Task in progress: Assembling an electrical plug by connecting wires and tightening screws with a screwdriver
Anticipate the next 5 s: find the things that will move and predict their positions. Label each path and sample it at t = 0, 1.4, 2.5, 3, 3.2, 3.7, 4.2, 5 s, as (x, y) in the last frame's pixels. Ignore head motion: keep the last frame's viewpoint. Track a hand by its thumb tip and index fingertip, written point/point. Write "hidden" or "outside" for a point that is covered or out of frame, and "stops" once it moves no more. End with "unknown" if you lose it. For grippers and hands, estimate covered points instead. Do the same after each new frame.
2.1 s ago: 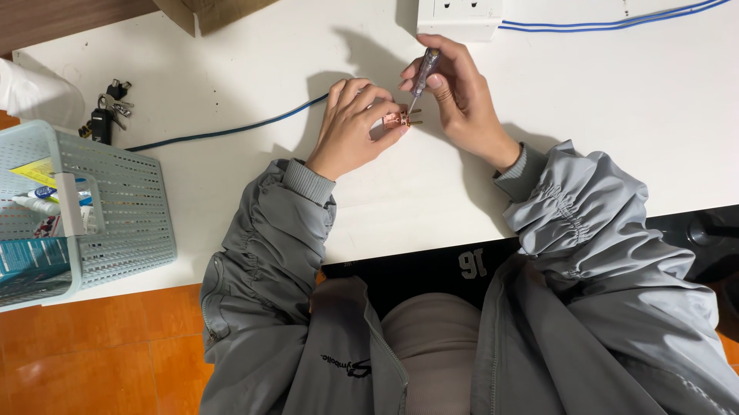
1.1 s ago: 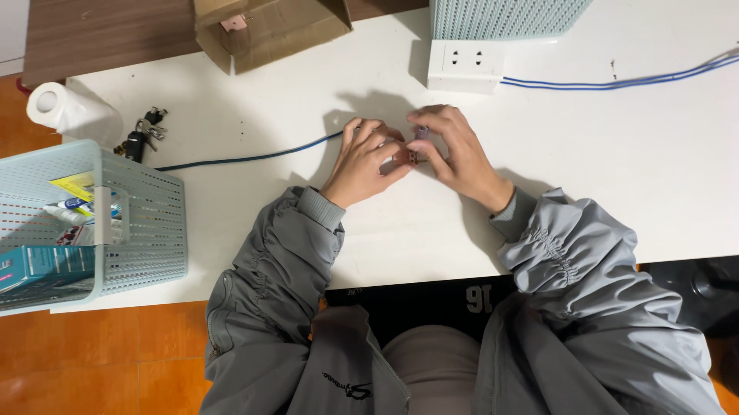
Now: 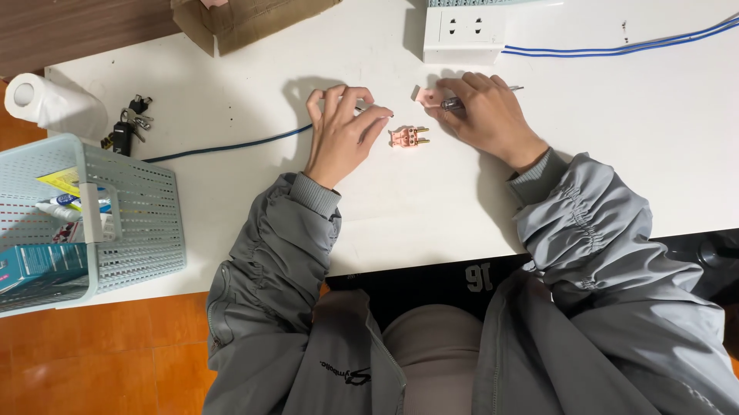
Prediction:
clear-handled tester screwdriver: (462, 100) (439, 130) (422, 113) (411, 103) (418, 111) (415, 119) (416, 114) (438, 94)
pink two-pin plug: (405, 137) (407, 140) (350, 80) (358, 80) (375, 92) (384, 98) (383, 101) (347, 79)
pink plug cover: (426, 96) (407, 138) hidden hidden hidden hidden hidden hidden
left hand: (384, 113)/(385, 116) (404, 137)/(399, 128) (351, 91)/(346, 70) (361, 95)/(355, 77) (376, 107)/(373, 89) (391, 112)/(395, 98) (381, 111)/(392, 99) (338, 93)/(346, 79)
right hand: (437, 108)/(439, 83) (408, 150)/(414, 128) (391, 123)/(397, 98) (393, 106)/(395, 101) (393, 103)/(392, 99) (397, 109)/(395, 101) (399, 107)/(396, 95) (424, 101)/(429, 90)

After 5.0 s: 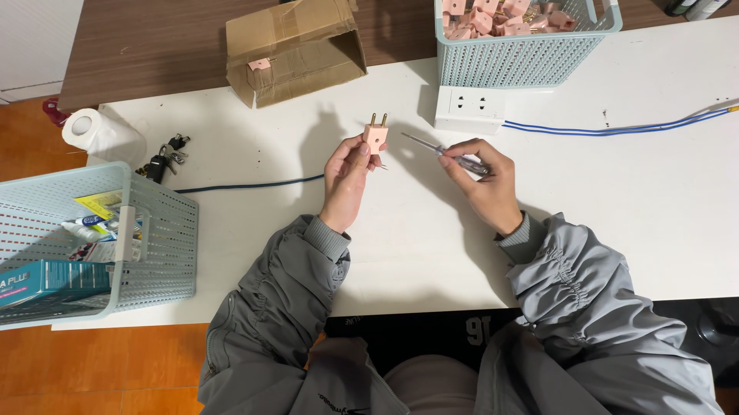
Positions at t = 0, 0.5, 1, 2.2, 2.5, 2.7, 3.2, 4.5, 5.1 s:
clear-handled tester screwdriver: (453, 156) (434, 169) (433, 162) stops
pink two-pin plug: (374, 137) (382, 143) (385, 142) (394, 149) stops
left hand: (366, 148)/(372, 138) (373, 152)/(379, 141) (379, 153)/(381, 142) (396, 166)/(384, 158) stops
right hand: (440, 161)/(445, 152) (429, 170)/(426, 159) (431, 169)/(428, 157) (434, 162)/(435, 157) (433, 165)/(437, 156) (434, 161)/(434, 157) stops

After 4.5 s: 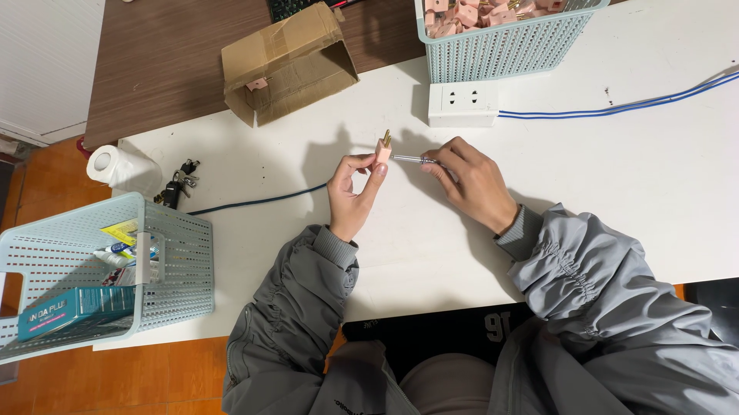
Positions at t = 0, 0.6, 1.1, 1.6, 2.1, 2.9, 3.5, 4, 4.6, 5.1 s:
pink two-pin plug: (382, 151) (382, 151) (378, 152) (376, 152) (367, 153) (326, 110) (271, 92) (255, 87) stops
left hand: (385, 168)/(375, 162) (383, 168)/(374, 162) (375, 167)/(372, 161) (368, 163)/(364, 154) (362, 160)/(359, 151) (354, 152)/(335, 136) (368, 177)/(360, 163) (363, 177)/(356, 179) (367, 166)/(361, 166) (391, 179)/(392, 176)
right hand: (426, 164)/(427, 159) (423, 165)/(424, 161) (419, 173)/(415, 181) (413, 167)/(410, 178) (415, 173)/(420, 154) (329, 113)/(330, 102) (270, 97)/(271, 90) (266, 84)/(269, 86) (341, 130)/(340, 123) (403, 182)/(402, 157)

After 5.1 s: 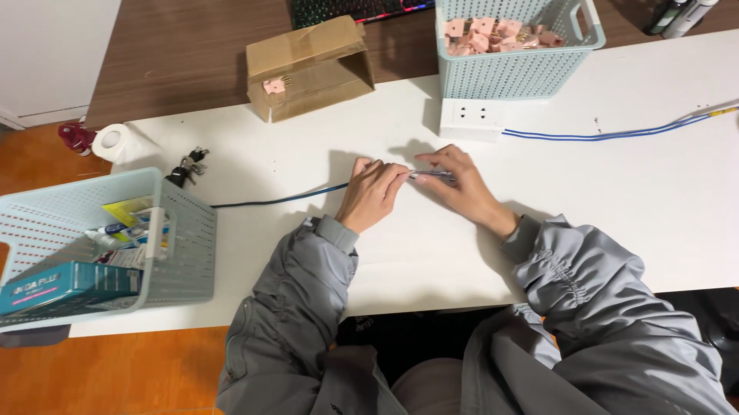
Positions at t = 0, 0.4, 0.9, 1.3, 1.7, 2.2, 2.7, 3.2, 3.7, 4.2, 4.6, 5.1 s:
right hand: (417, 181)/(417, 159) (421, 183)/(419, 174) (421, 181)/(421, 175) (423, 181)/(424, 179) (424, 181)/(426, 179) (424, 179)/(428, 175) (424, 176)/(430, 174) (417, 186)/(422, 174) (420, 182)/(424, 181) (420, 182)/(421, 175) (422, 180)/(424, 176) (423, 179)/(427, 171)

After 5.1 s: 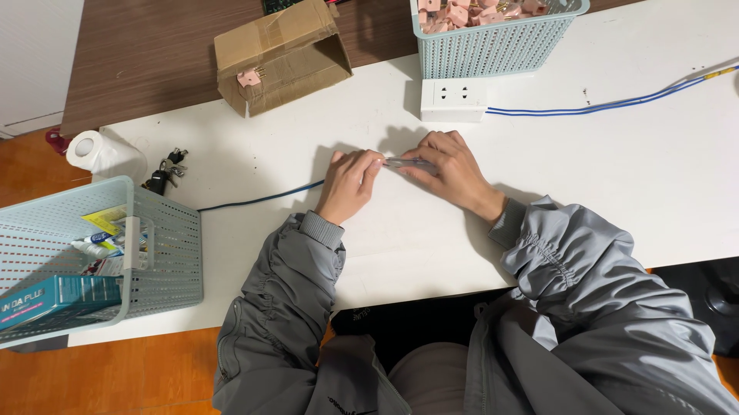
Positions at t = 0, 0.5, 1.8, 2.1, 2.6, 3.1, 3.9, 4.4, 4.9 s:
clear-handled tester screwdriver: (413, 163) (413, 163) (413, 163) (413, 163) (420, 159) (437, 138) (442, 135) (436, 144) (425, 155)
pink two-pin plug: hidden (446, 5) (385, 176) (384, 161) (380, 159) (383, 159) (397, 169) (400, 170) (400, 176)
left hand: (380, 162)/(383, 164) (367, 164)/(369, 148) (406, 180)/(402, 159) (394, 171)/(386, 143) (391, 167)/(379, 142) (395, 169)/(384, 141) (404, 178)/(403, 155) (405, 177)/(404, 160) (408, 182)/(403, 168)
right hand: (404, 168)/(407, 159) (428, 7)/(430, 2) (403, 182)/(393, 172) (424, 157)/(425, 133) (424, 166)/(430, 154) (430, 142)/(436, 132) (442, 141)/(455, 110) (431, 155)/(444, 127) (422, 165)/(431, 140)

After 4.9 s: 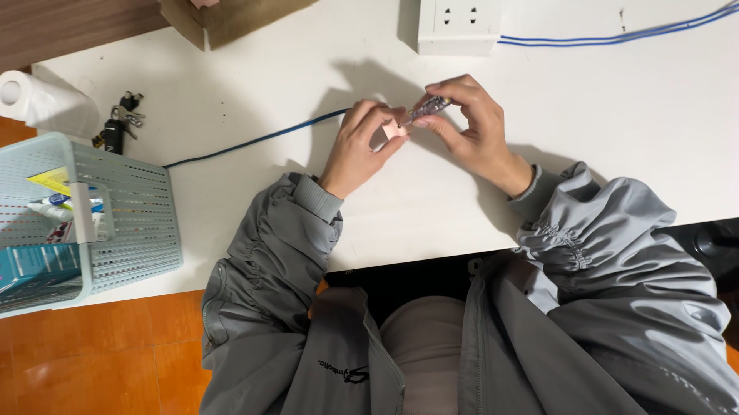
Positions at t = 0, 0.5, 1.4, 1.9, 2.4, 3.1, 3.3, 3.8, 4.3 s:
clear-handled tester screwdriver: (425, 110) (415, 122) (412, 126) (414, 121) (414, 119) (414, 117) (413, 127) (417, 117) (414, 125)
pink two-pin plug: (394, 128) (400, 138) (402, 143) stops
left hand: (403, 135)/(398, 118) (409, 145)/(402, 130) (417, 157)/(399, 137) stops
right hand: (420, 117)/(432, 86) (406, 130)/(413, 106) (406, 135)/(396, 112) (409, 133)/(398, 107) (414, 129)/(400, 101) (415, 128)/(402, 99) (410, 133)/(400, 107) stops

